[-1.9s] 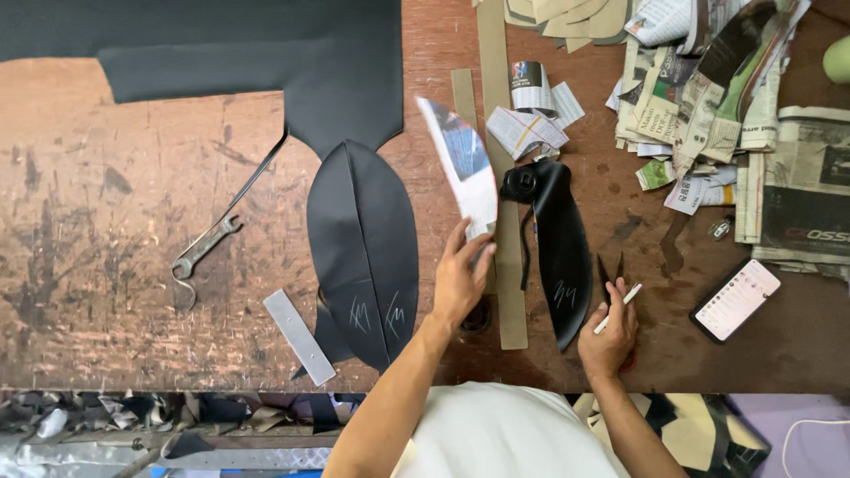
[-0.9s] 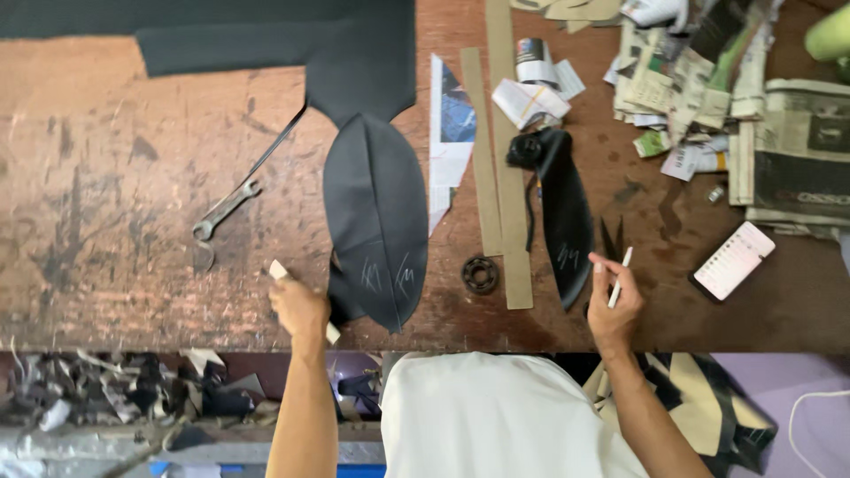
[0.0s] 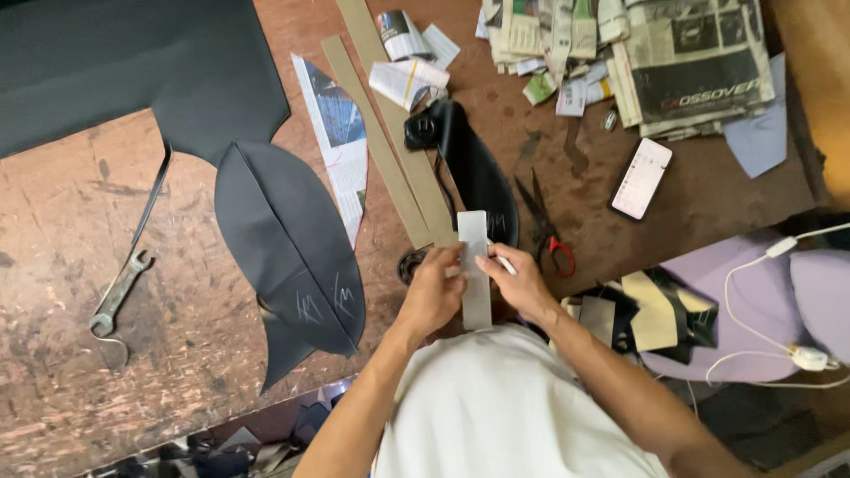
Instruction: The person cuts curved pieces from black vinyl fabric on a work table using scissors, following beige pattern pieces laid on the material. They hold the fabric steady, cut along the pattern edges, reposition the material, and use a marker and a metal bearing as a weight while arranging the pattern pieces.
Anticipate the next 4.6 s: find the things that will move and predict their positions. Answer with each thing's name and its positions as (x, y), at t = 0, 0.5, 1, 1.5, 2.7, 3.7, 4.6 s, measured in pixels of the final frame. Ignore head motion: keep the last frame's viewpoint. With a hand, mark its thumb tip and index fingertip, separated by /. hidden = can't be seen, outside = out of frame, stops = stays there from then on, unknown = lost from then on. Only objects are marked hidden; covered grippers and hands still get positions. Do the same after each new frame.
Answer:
white marker pen: (503, 262) (552, 147) (552, 171) (494, 245) (356, 258) (528, 154) (462, 179)
short gray cardboard strip: (474, 270) (537, 147) (530, 166) (549, 162) stops
curved black vinyl piece with beige backing: (268, 259) (268, 259) (272, 254) (313, 244) (326, 261) (458, 144) (458, 144)
curved black vinyl piece with beige backing: (316, 236) (316, 236) (316, 236) (316, 236) (318, 201) (419, 147) (419, 147)
metal wrench: (121, 292) (121, 292) (121, 292) (121, 292) (121, 292) (132, 279) (398, 208)
left hand: (463, 275)/(463, 245) (267, 346)/(251, 334) (316, 309)/(256, 303) (344, 290)/(340, 281) (280, 330)/(278, 301) (150, 256)/(148, 245) (396, 202)/(392, 187)
right hand: (479, 260)/(478, 263) (536, 155)/(537, 151) (529, 176)/(531, 158) (469, 257)/(464, 246) (319, 276)/(326, 256) (507, 173)/(503, 159) (471, 190)/(465, 173)

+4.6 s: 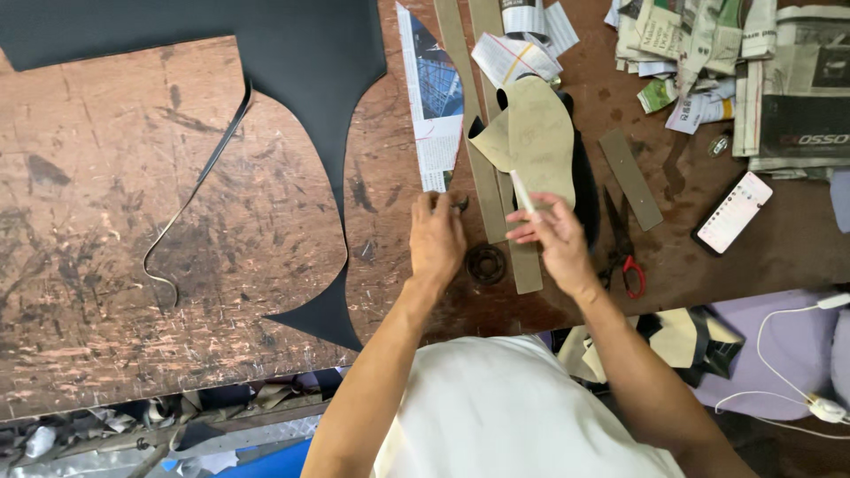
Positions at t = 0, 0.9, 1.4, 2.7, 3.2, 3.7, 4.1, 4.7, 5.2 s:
white marker pen: (526, 200) (493, 218) hidden (494, 241) stops
curved black vinyl piece with beige backing: (541, 139) (541, 139) (541, 139) (541, 139) (541, 139) (541, 139) (541, 139) (541, 139) (545, 175)
metal wrench: (449, 212) (451, 257) stops
large black vinyl sheet on a roll: (199, 19) (199, 19) (199, 19) (157, 22) (168, 181) (187, 240) (191, 236) (133, 164) (187, 183)
left hand: (454, 212)/(453, 196) (191, 297)/(190, 286) outside unknown
right hand: (535, 217)/(531, 196) (490, 226)/(491, 207) (411, 185)/(417, 176) (290, 164)/(312, 168) (331, 327)/(337, 348) (348, 414)/(353, 433) (351, 435)/(357, 444) (437, 402)/(442, 396) (559, 222)/(598, 201)

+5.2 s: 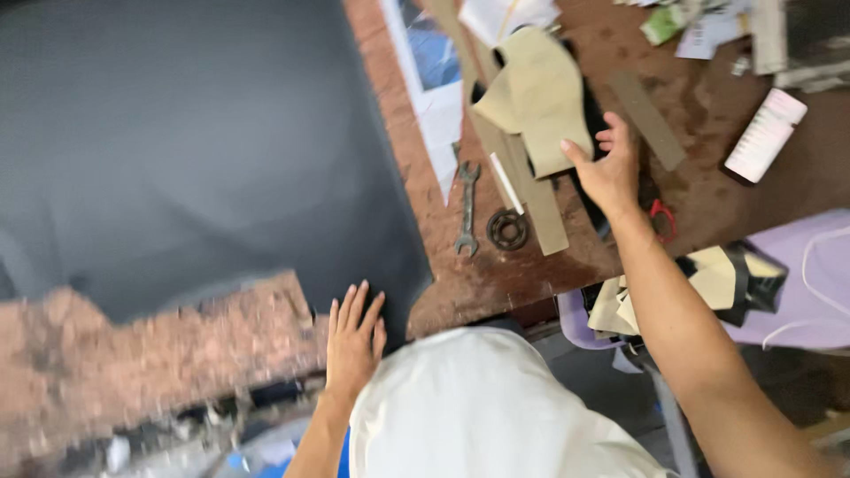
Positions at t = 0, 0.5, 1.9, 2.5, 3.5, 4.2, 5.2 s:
curved black vinyl piece with beige backing: (547, 100) (592, 90) (335, 163) (354, 160) (362, 166) (357, 161) (355, 157)
large black vinyl sheet on a roll: (186, 159) (151, 172) stops
left hand: (381, 326)/(381, 296) (376, 326)/(369, 299) (385, 230)/(385, 216) (343, 168)/(303, 123) (367, 223)/(343, 154) stops
right hand: (569, 146)/(607, 116) (638, 74)/(644, 78) (435, 244)/(442, 219) (407, 246)/(412, 229) (410, 262)/(407, 239) stops

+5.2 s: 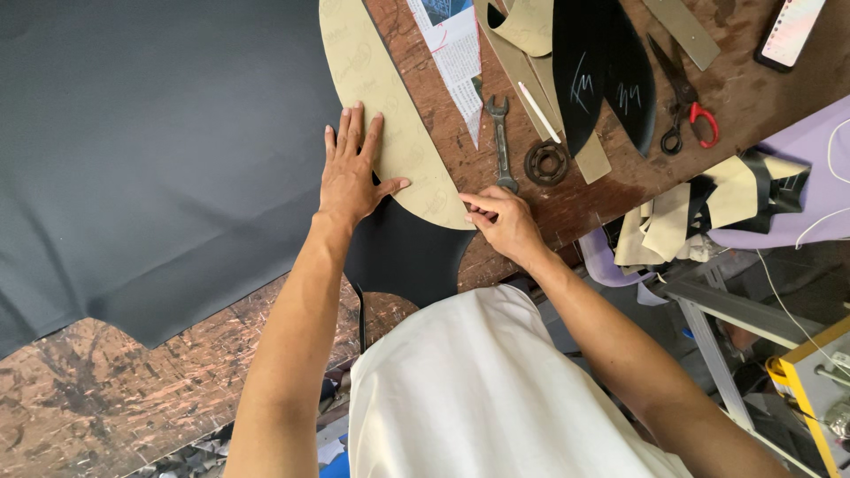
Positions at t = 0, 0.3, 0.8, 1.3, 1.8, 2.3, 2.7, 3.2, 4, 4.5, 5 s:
curved black vinyl piece with beige backing: (385, 113) (384, 113) (388, 113) (389, 107) (349, 123) (315, 144) stops
curved black vinyl piece with beige backing: (576, 56) (576, 56) (581, 44) (591, 2) outside (440, 60) (364, 102) (390, 115) (405, 114) stops
left hand: (411, 188)/(377, 115) (410, 188)/(376, 115) (425, 223)/(401, 186) (434, 198)/(408, 153) (403, 213)/(361, 154) (358, 148)/(332, 124) (384, 141)/(344, 91) (419, 177)/(388, 89) stops
right hand: (467, 218)/(460, 195) (468, 213)/(464, 193) (572, 109)/(604, 104) outside outside unknown

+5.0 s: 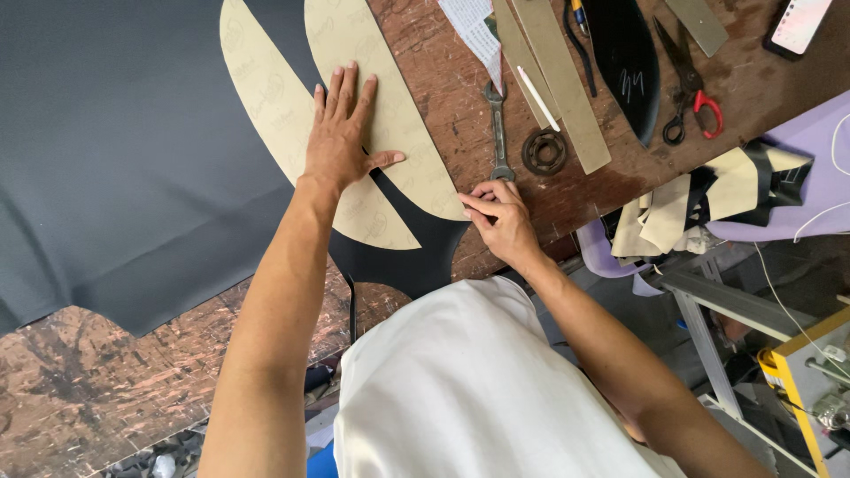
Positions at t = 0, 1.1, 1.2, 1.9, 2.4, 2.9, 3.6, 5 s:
curved black vinyl piece with beige backing: (382, 98) (383, 100) (383, 100) (385, 101) (385, 101) (379, 99) (378, 101) (362, 102)
left hand: (406, 168)/(372, 75) (404, 173)/(372, 76) (404, 172)/(371, 76) (404, 174)/(374, 76) (404, 172)/(373, 76) (446, 207)/(406, 131) (442, 209)/(403, 133) (416, 215)/(387, 133)
right hand: (467, 214)/(460, 195) (469, 213)/(462, 198) (468, 215)/(461, 198) (471, 213)/(464, 198) (470, 215)/(465, 198) (469, 215)/(464, 198) (535, 176)/(553, 140) (529, 176)/(552, 134)

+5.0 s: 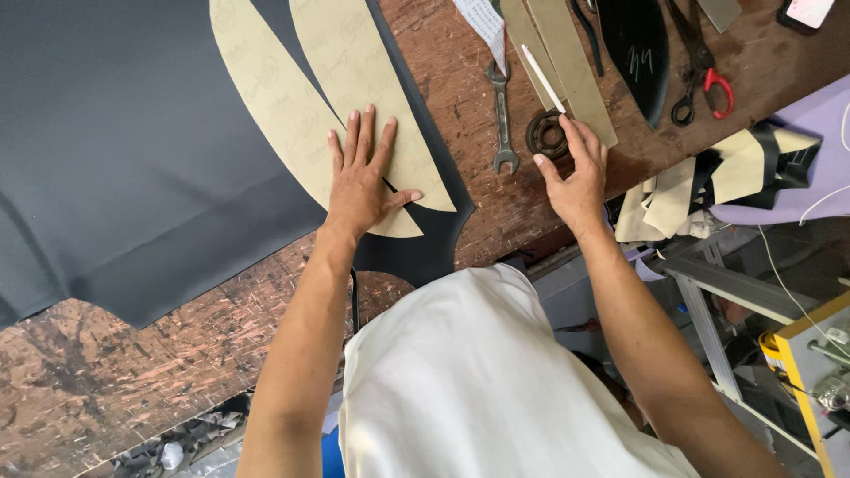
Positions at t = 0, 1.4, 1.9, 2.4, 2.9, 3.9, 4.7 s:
curved black vinyl piece with beige backing: (295, 117) (295, 117) (294, 115) (320, 156) (327, 147) (335, 150) (261, 155)
curved black vinyl piece with beige backing: (367, 86) (429, 201) (423, 200) (423, 200) (423, 200) (423, 200) (425, 207)
left hand: (422, 203)/(392, 119) (383, 165)/(374, 142) (375, 223)/(342, 176) (277, 132)/(302, 149) (308, 143)/(253, 120) (313, 137)/(258, 107) (258, 164)/(191, 127)
right hand: (538, 161)/(562, 118) (536, 157)/(559, 115) (536, 155)/(558, 113) (535, 151)/(557, 107) (538, 151)/(559, 106) (541, 154)/(563, 108) (456, 243)/(456, 198)

